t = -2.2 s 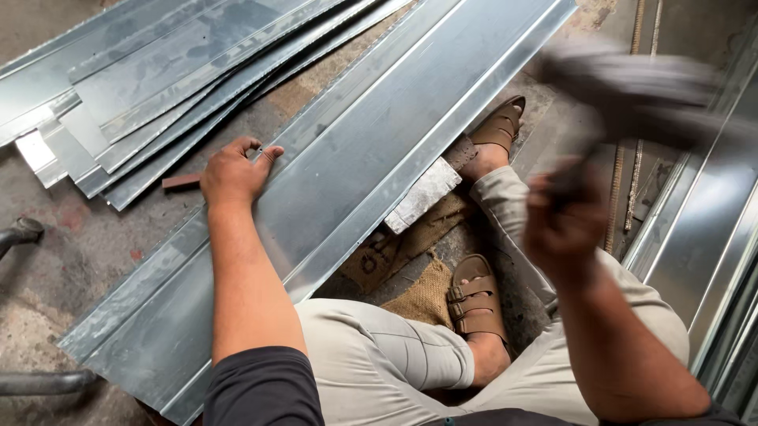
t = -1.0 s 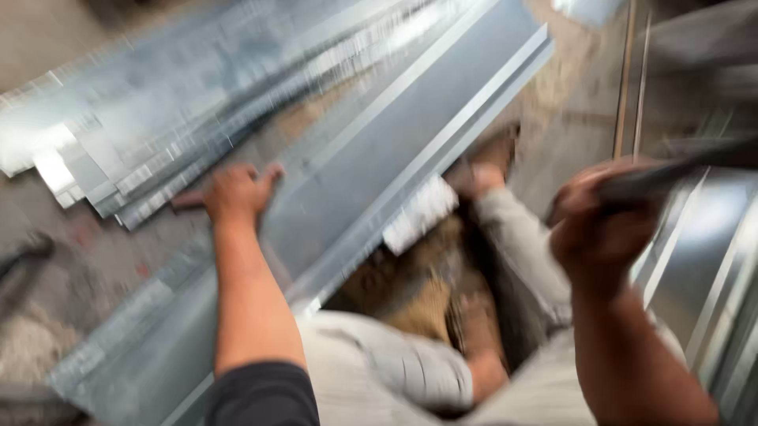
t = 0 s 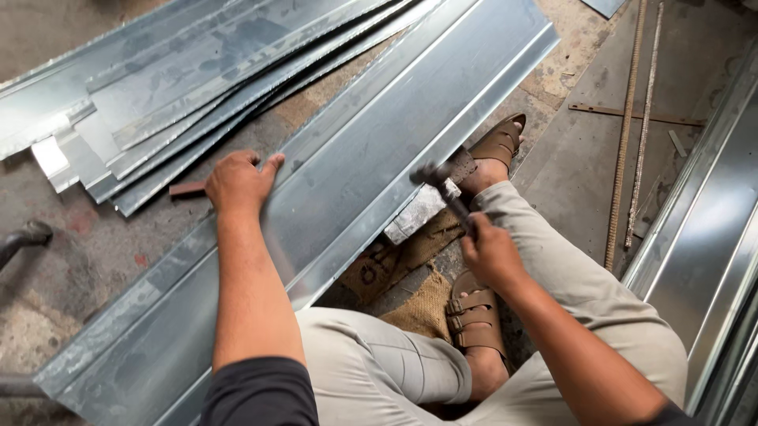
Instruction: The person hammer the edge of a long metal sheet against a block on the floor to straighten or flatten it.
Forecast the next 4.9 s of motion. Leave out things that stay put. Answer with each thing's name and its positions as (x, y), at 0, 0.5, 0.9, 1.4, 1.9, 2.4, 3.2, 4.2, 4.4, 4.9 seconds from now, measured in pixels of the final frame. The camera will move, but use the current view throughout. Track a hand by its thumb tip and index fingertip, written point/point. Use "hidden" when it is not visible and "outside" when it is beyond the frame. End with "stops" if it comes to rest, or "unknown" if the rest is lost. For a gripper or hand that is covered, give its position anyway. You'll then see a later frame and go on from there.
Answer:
long ribbed metal sheet: (317, 208) (311, 210) (310, 213) (304, 220) (301, 220) (295, 229) (292, 229) (297, 226) (291, 233) (292, 230)
dark metal hammer: (445, 193) (482, 203) (691, 232) (546, 138) (461, 189) (433, 210) (519, 145) (450, 202) (529, 144) (465, 173)
left hand: (282, 158)/(257, 159) (282, 149)/(259, 168) (292, 158)/(265, 155) (279, 157)/(255, 162) (283, 142)/(262, 153) (286, 155)/(262, 143) (280, 150)/(255, 153) (296, 145)/(268, 148) (283, 153)/(258, 154) (288, 152)/(265, 145)
right hand: (466, 234)/(469, 218) (476, 221)/(478, 209) (603, 225)/(625, 201) (528, 210)/(528, 210) (482, 235)/(481, 219) (462, 243)/(462, 227) (519, 216)/(523, 208) (474, 242)/(477, 227) (523, 218)/(529, 213) (486, 228)/(488, 215)

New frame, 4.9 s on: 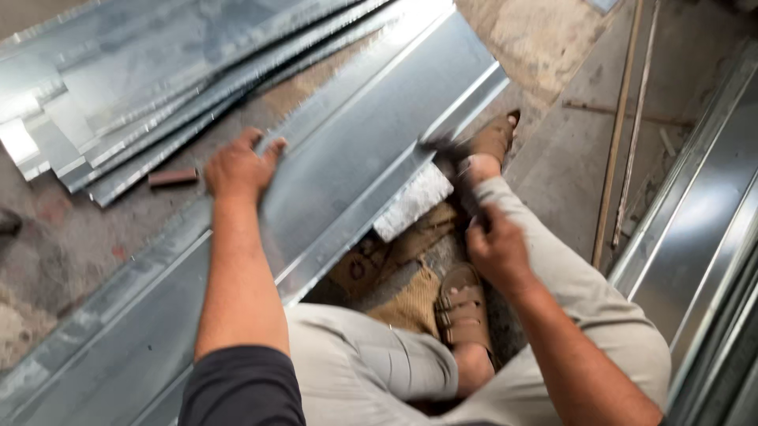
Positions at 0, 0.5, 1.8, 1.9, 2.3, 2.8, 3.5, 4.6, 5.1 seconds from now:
long ribbed metal sheet: (284, 225) (282, 231) (275, 237) (274, 243) (272, 245) (279, 242) (274, 239) (198, 296) (195, 299)
dark metal hammer: (459, 173) (438, 197) (461, 169) (574, 155) (445, 192) (439, 205) (456, 179) (438, 207) (469, 218)
left hand: (282, 146)/(259, 138) (287, 148)/(261, 144) (274, 147)/(249, 150) (277, 145)/(250, 141) (281, 151)/(252, 162) (282, 145)/(257, 161) (279, 149)/(254, 156) (275, 149)/(257, 161) (279, 150)/(262, 155)
right hand: (478, 228)/(481, 215) (455, 239)/(459, 223) (485, 234)/(488, 219) (531, 215)/(538, 216) (463, 244)/(467, 228) (461, 238)/(464, 228) (476, 237)/(480, 221) (460, 254)/(459, 250) (476, 239)/(477, 228)

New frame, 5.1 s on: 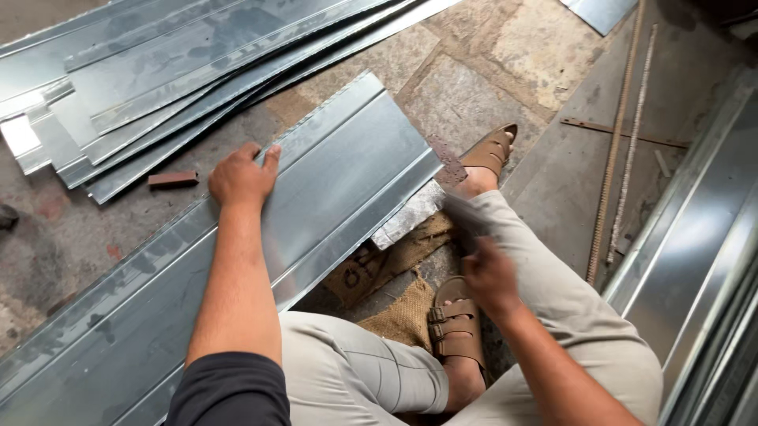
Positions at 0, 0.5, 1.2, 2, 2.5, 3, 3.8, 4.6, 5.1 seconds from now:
long ribbed metal sheet: (187, 298) (176, 295) (171, 304) (163, 310) (170, 310) (173, 304) (173, 302) (166, 312) (159, 318)
dark metal hammer: (464, 222) (657, 336) (525, 228) (451, 181) (446, 187) (452, 187) (527, 81) (663, 163) (579, 104)
left hand: (276, 150)/(259, 155) (265, 154)/(245, 169) (269, 154)/(240, 160) (271, 165)/(241, 169) (273, 164)/(243, 173) (273, 166)/(240, 172) (266, 162)/(235, 168) stops
right hand: (471, 244)/(473, 233) (558, 262)/(565, 256) (469, 225)/(474, 210) (473, 229)/(477, 215) (471, 232)/(476, 212) (473, 213)/(479, 203) (512, 176)/(519, 173) (588, 191)/(574, 180) (534, 171)/(526, 175)

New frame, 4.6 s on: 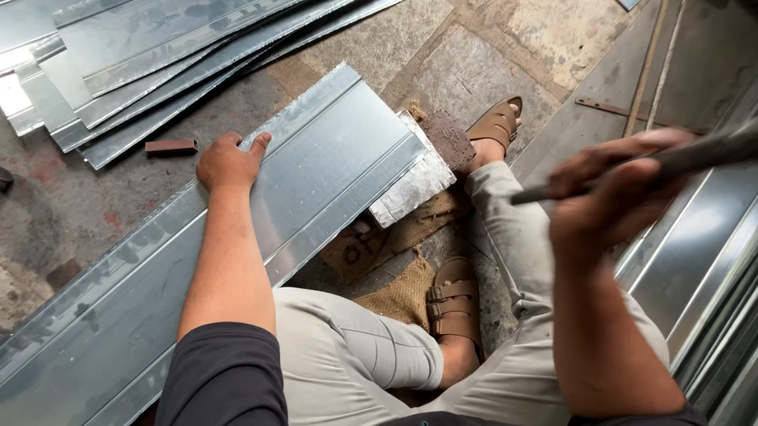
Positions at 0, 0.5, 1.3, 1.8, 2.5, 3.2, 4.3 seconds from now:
long ribbed metal sheet: (166, 284) (158, 290) (154, 283) (155, 298) (165, 277) (154, 285) (158, 287)
dark metal hammer: (699, 154) (610, 86) (607, 183) (650, 169) (470, 150) (453, 142) (450, 166)
left hand: (270, 137)/(240, 144) (269, 136)/(237, 143) (253, 135)/(225, 152) (254, 131)/(224, 144) (259, 125)/(229, 135) (254, 138)/(215, 153) (260, 135)/(222, 152)
right hand: (612, 181)/(597, 169) (554, 156)/(544, 160) (539, 186)/(527, 186) (594, 179)/(573, 174) (471, 189)/(468, 179) (458, 174)/(464, 176) (453, 200)/(461, 199)

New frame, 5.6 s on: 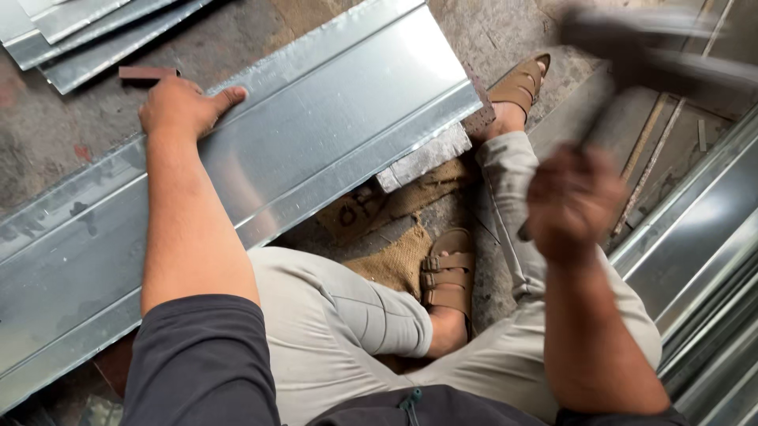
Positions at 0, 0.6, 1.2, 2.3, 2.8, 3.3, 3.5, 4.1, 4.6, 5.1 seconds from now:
long ribbed metal sheet: (128, 231) (125, 237) (132, 238) (136, 230) (140, 229) (140, 227) (144, 228) stops
dark metal hammer: (628, 73) (686, 156) (695, 169) (674, 175) (633, 107) (539, 114) (688, 205) (601, 184) (688, 195) (699, 144)
left hand: (243, 96)/(200, 115) (248, 92)/(206, 107) (252, 87)/(210, 110) (255, 80)/(219, 108) (263, 80)/(224, 102) (264, 74)/(228, 98) (266, 73)/(232, 100) (272, 78)/(229, 79) (264, 90)/(212, 85) (268, 88)/(224, 92)
right hand: (557, 167)/(541, 175) (571, 190)/(552, 186) (595, 188)/(572, 185) (601, 192)/(576, 182) (555, 179)/(552, 193) (510, 181)/(503, 196) (557, 206)/(542, 208) (520, 204)/(509, 193) (555, 213)/(535, 204) (596, 197)/(572, 185)

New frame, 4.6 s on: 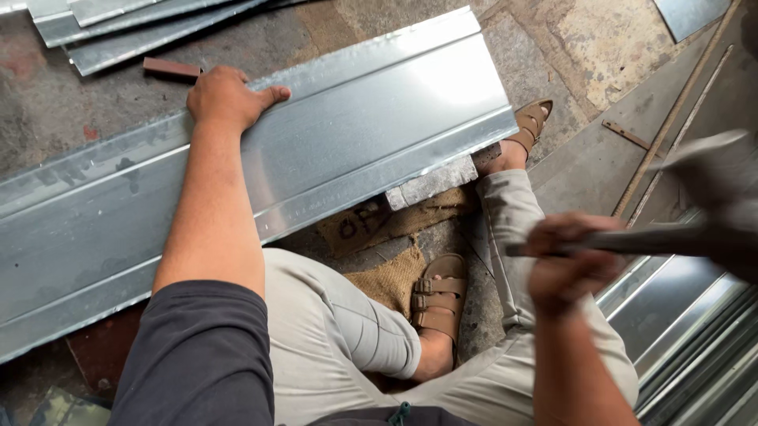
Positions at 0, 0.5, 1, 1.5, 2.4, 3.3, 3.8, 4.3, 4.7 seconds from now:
long ribbed metal sheet: (152, 208) (157, 211) (160, 206) (159, 211) (170, 206) (178, 208) stops
dark metal hammer: (687, 239) (700, 195) (669, 132) (550, 130) (476, 181) (684, 216) (614, 159) (573, 179) (448, 182)
left hand: (292, 96)/(242, 84) (297, 94)/(252, 91) (300, 87)/(255, 94) (302, 84)/(253, 89) (310, 74)/(267, 83) (318, 68)/(280, 81) stops
right hand: (564, 243)/(544, 233) (603, 232)/(581, 219) (589, 219)/(564, 235) (531, 200)/(514, 221) (467, 219)/(469, 216) (612, 249)/(586, 244) (551, 245)/(535, 220) (529, 242)/(512, 248) (458, 215)/(465, 222)

